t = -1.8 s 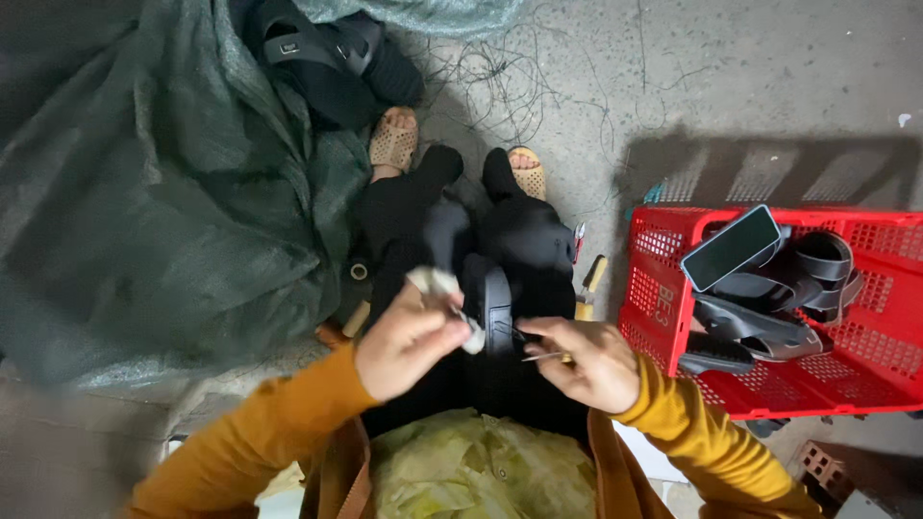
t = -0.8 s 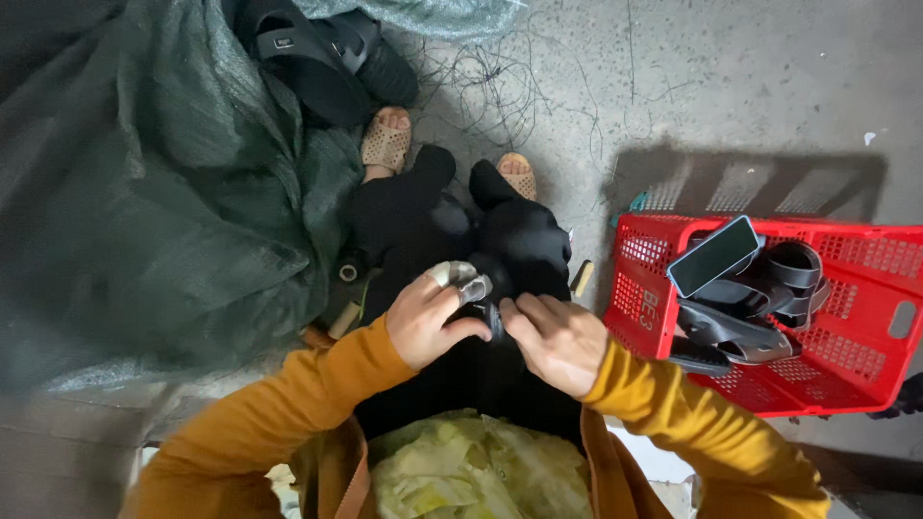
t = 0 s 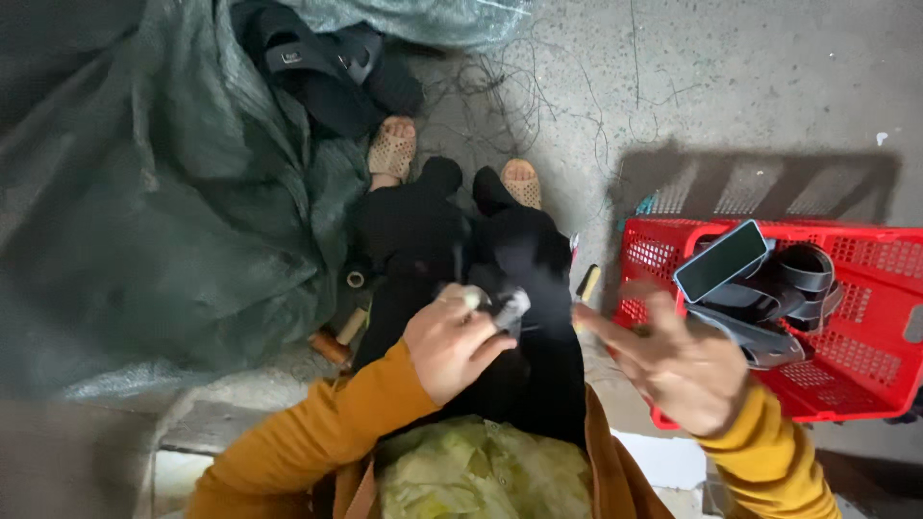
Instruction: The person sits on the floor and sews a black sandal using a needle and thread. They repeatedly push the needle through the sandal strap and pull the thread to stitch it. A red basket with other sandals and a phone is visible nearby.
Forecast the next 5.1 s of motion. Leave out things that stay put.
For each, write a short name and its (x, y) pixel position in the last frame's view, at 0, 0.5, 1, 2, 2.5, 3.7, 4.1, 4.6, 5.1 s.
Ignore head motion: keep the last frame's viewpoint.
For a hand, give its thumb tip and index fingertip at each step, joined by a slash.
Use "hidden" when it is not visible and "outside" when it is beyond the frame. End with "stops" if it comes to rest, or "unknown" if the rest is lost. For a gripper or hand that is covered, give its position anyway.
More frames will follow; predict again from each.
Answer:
sewing awl needle with wooden handle: (563, 341) (693, 372) (556, 357) (523, 332) (507, 320) hidden hidden hidden hidden
black sewing thread: hidden hidden (509, 327) hidden hidden (482, 323) (476, 325) (469, 327) (462, 330)
left hand: (507, 341)/(495, 312) (489, 367)/(464, 369) (472, 268)/(486, 298) (496, 325)/(482, 287) (468, 363)/(481, 350) (482, 335)/(472, 301) (498, 331)/(482, 302) (423, 340)/(412, 300) (433, 344)/(428, 323)
right hand: (626, 342)/(571, 335) (673, 359)/(638, 369) (533, 346)/(517, 336) (533, 322)/(497, 306) (518, 330)/(506, 312) (537, 331)/(512, 316) (686, 332)/(651, 300) (558, 336)/(520, 321) (553, 324)/(514, 316)

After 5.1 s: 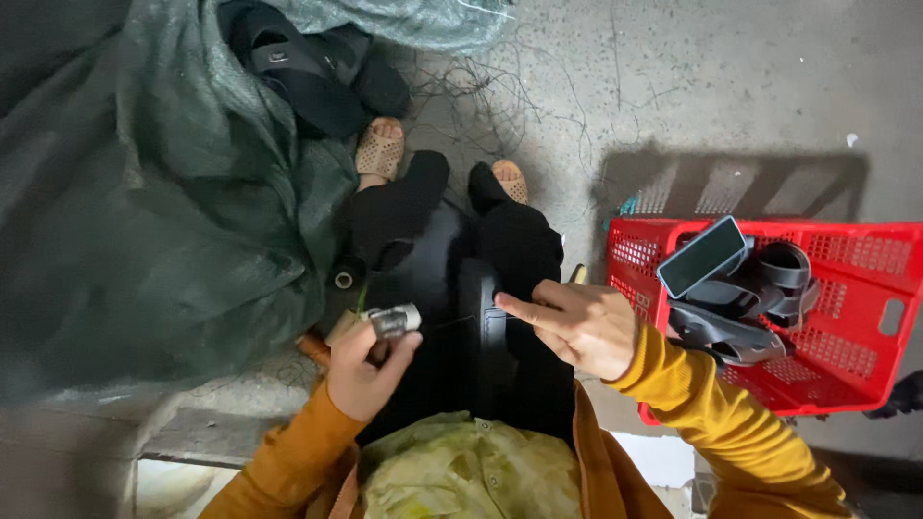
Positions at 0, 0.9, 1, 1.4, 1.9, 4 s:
black sandal: (485, 323) (477, 319) (476, 315) (488, 319) (489, 310) (464, 330)
sewing awl needle with wooden handle: hidden (493, 308) (492, 310) (507, 323) (529, 342) hidden
black sewing thread: (450, 321) (487, 314) (493, 313) (509, 310) hidden hidden
left hand: (423, 336)/(417, 315) (470, 356)/(448, 345) (454, 347)/(460, 336) (498, 323)/(479, 307) (491, 338)/(484, 345) (470, 330)/(443, 298)
right hand: (538, 312)/(500, 306) (502, 322)/(494, 310) (501, 322)/(493, 310) (589, 319)/(526, 293) (547, 353)/(523, 339) (490, 327)/(474, 303)

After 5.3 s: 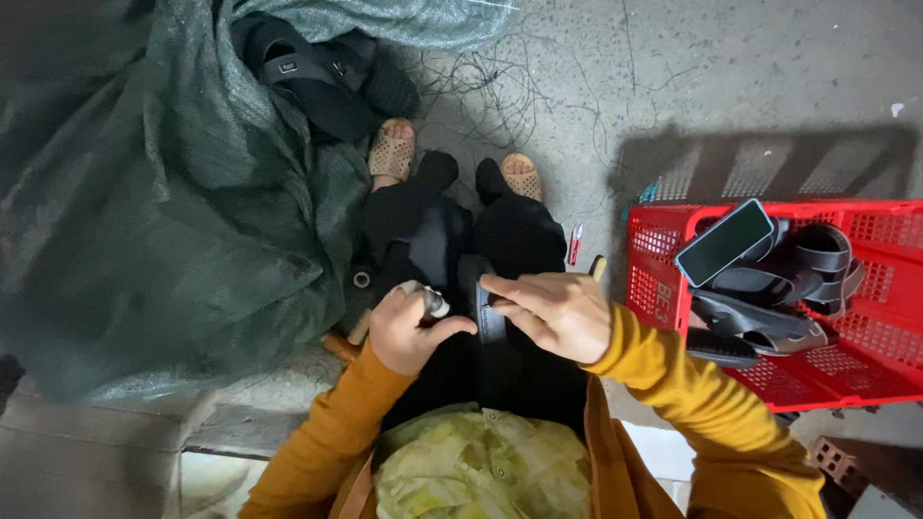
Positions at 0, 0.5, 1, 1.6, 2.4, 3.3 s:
black sewing thread: hidden hidden hidden hidden (455, 318) (517, 317)
left hand: (472, 322)/(432, 317) (471, 335)/(461, 282) (487, 329)/(471, 287) (490, 334)/(471, 287) (463, 349)/(442, 343) (503, 331)/(474, 326)
right hand: (500, 301)/(481, 281) (535, 320)/(496, 308) (528, 318)/(491, 311) (519, 330)/(493, 311) (504, 330)/(494, 310) (605, 359)/(558, 330)

